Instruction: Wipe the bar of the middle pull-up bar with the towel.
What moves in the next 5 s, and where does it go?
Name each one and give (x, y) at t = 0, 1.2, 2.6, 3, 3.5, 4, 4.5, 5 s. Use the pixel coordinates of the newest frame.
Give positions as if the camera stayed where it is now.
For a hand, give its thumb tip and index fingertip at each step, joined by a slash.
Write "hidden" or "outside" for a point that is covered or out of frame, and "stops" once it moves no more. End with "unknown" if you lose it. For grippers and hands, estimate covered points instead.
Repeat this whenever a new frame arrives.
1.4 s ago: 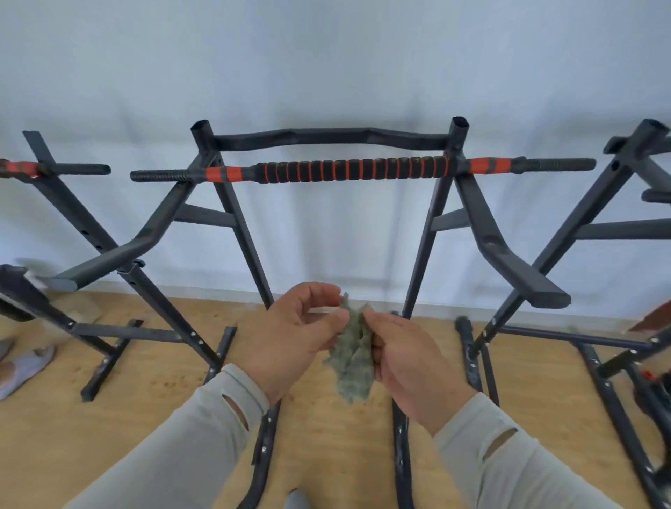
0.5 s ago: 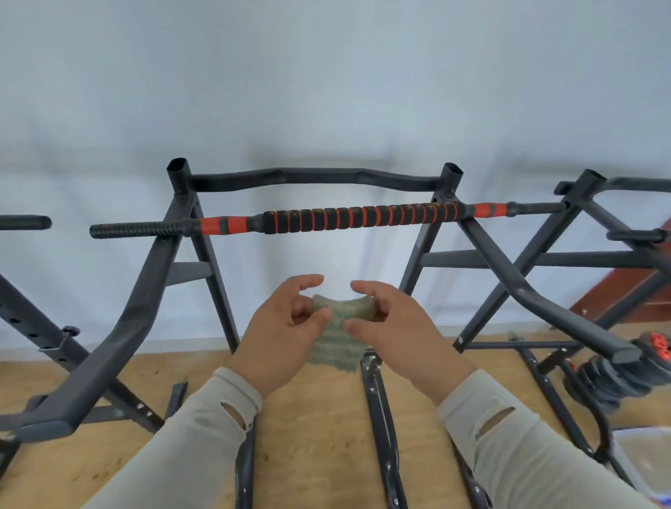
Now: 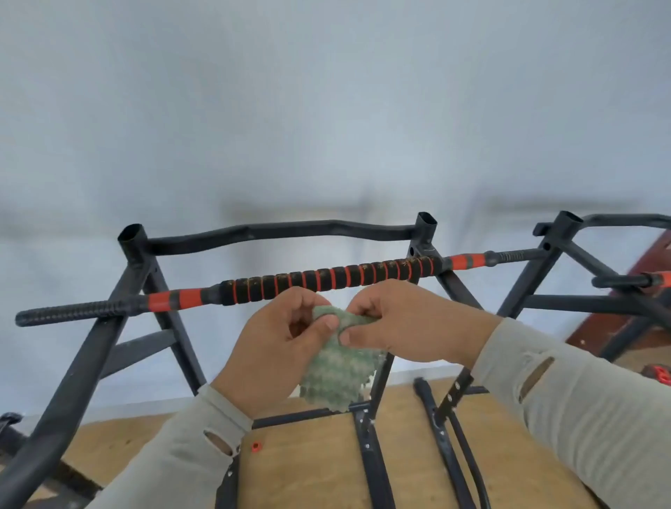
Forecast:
small green towel: (339, 365) (451, 258) (500, 246) (545, 245) (521, 253) (489, 246) (528, 245) (557, 260)
left hand: (334, 316)/(332, 316) (418, 267)/(410, 264) (445, 257)/(447, 253) (455, 260)/(461, 257) stops
right hand: (337, 336)/(355, 337) (465, 263)/(453, 249) (511, 264)/(498, 258) (568, 265)/(546, 259) (536, 259)/(526, 259) (500, 247)/(486, 253) (534, 264)/(515, 261) (569, 267)/(556, 268)

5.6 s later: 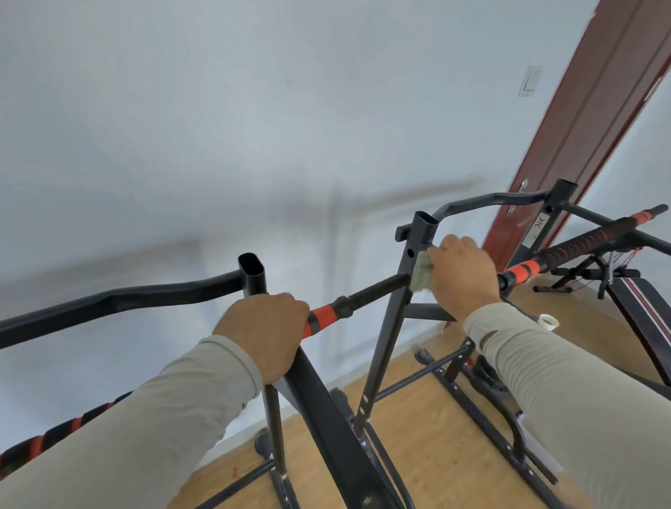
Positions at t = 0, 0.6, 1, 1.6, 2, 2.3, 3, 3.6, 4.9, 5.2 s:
small green towel: (421, 272) (366, 281) (330, 288) (260, 343) (237, 339) (127, 399) (122, 395) (125, 383) (213, 342) (74, 413)
left hand: (293, 331)/(296, 323) (284, 332)/(291, 325) (288, 331)/(294, 314) (143, 443)/(132, 367) (116, 434)/(115, 407) (110, 433)/(106, 418) (98, 434)/(90, 420) (100, 434)/(92, 420) (68, 450)/(56, 433) (57, 450)/(40, 442)
right hand: (436, 265)/(434, 261) (404, 285)/(392, 284) (342, 283)/(341, 298) (274, 357)/(268, 354) (238, 351)/(240, 354) (126, 422)/(121, 404) (150, 417)/(122, 412) (138, 418)/(125, 423) (217, 372)/(213, 378) (110, 441)/(77, 428)

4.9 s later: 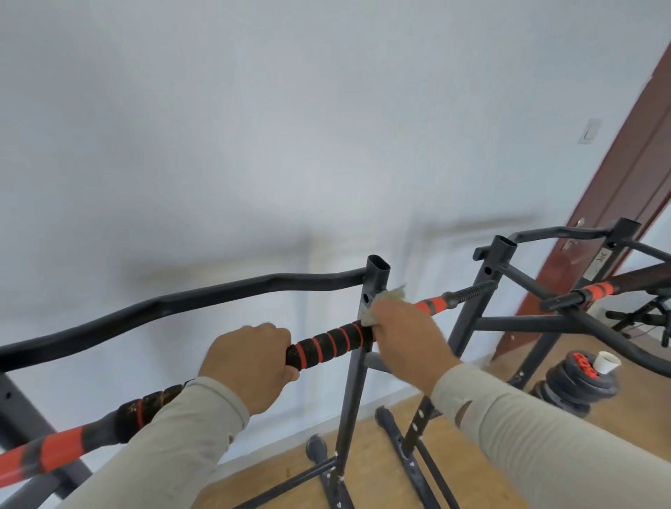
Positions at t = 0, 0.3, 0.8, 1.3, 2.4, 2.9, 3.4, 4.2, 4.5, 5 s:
small green towel: (380, 306) (301, 339) (332, 322) (346, 318) (297, 335) (255, 352) (254, 324) (210, 388) (207, 386) (203, 383)
left hand: (302, 360)/(289, 351) (298, 358)/(282, 354) (259, 376)/(243, 370) (257, 377)/(242, 369) (178, 410)/(169, 397) (178, 411)/(169, 399) (178, 410)/(169, 394) (105, 438)/(92, 435) (106, 435)/(82, 441) (109, 437)/(93, 434)
right hand: (383, 327)/(379, 332) (323, 360)/(303, 349) (335, 345)/(326, 355) (363, 343)/(355, 332) (316, 352)/(300, 336) (291, 376)/(267, 354) (265, 294)/(246, 305) (207, 383)/(219, 380) (123, 414)/(123, 419) (205, 367)/(225, 371)

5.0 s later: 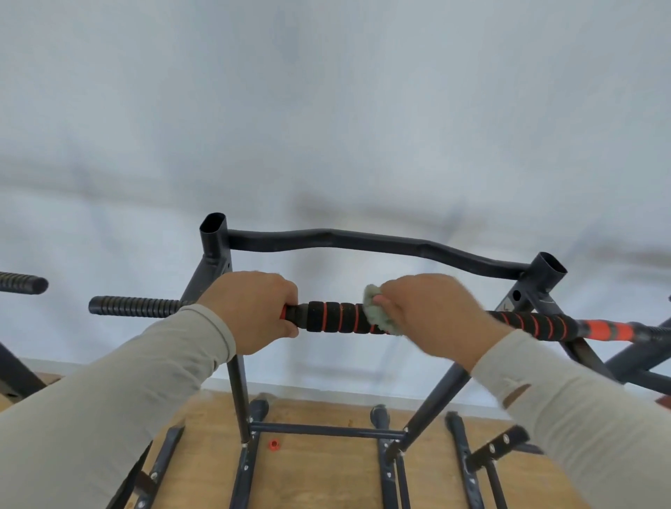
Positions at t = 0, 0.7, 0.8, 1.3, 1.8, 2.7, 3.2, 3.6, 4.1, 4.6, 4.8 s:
small green towel: (376, 309) (412, 305) (435, 300) (342, 299) (291, 309) (335, 307) (471, 303) (339, 312) (334, 300) (282, 304) (252, 308)
left hand: (303, 320)/(293, 313) (301, 320)/(289, 315) (301, 321)/(289, 315) (302, 325)/(291, 317) (300, 316)/(278, 320) (349, 313)/(336, 316) (348, 321)/(341, 313) (349, 323)/(343, 315) (243, 321)/(234, 324) (245, 317)/(241, 316) (181, 300)/(199, 249)
right hand: (381, 297)/(397, 307) (429, 315)/(425, 319) (444, 309)/(456, 320) (374, 313)/(360, 316) (306, 324)/(298, 320) (352, 313)/(340, 310) (483, 323)/(483, 331) (349, 321)/(340, 304) (344, 328)/(346, 319) (287, 311)/(288, 318) (248, 319)/(253, 318)

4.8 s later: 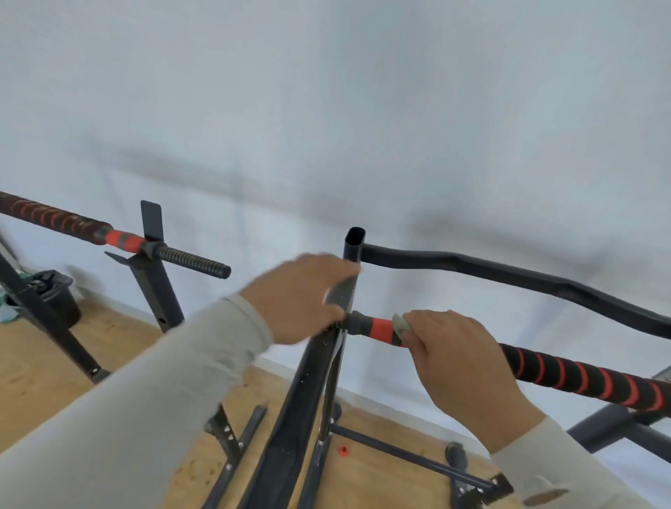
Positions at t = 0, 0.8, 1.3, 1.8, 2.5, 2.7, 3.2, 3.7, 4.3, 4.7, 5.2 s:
small green towel: (401, 325) (286, 303) (325, 317) (284, 307) (249, 304) (300, 318) (256, 300) (314, 314) (315, 309) (274, 300) (320, 313)
left hand: (344, 307)/(360, 263) (267, 306)/(274, 297) (267, 303)/(276, 291) (261, 311)/(269, 298) (261, 313)/(255, 302) (259, 315)/(261, 302) (261, 307)/(268, 308) (263, 287)/(276, 291) (271, 276)/(278, 293) (271, 278)/(279, 297) (270, 282)/(275, 294)
right hand: (397, 335)/(400, 335) (291, 317)/(292, 310) (345, 361)/(330, 326) (285, 307)/(281, 305) (255, 299)/(261, 318) (307, 311)/(321, 327) (264, 303)/(265, 308) (317, 318)/(311, 296) (327, 318)/(321, 318) (286, 310)/(282, 298) (335, 336)/(332, 319)

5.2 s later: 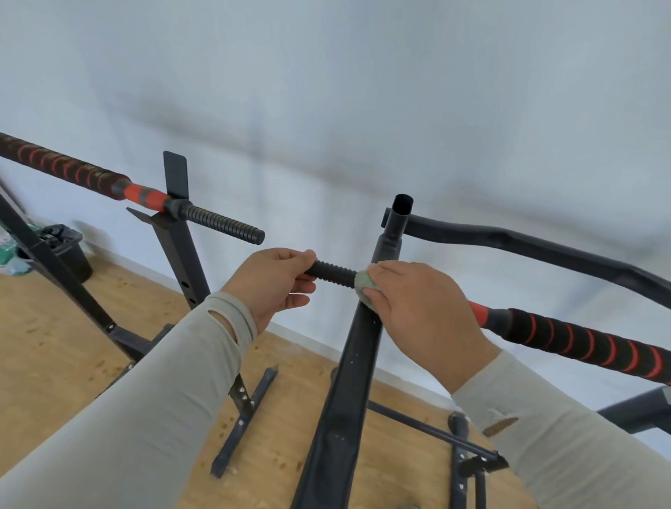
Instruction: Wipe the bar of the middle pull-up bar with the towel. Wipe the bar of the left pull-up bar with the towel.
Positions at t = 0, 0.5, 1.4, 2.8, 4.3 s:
small green towel: (365, 288) (374, 296) outside hidden outside
left hand: (310, 251)/(314, 263) (305, 264)/(311, 264) unknown
right hand: (381, 313)/(378, 294) (379, 290)/(375, 282) outside unknown

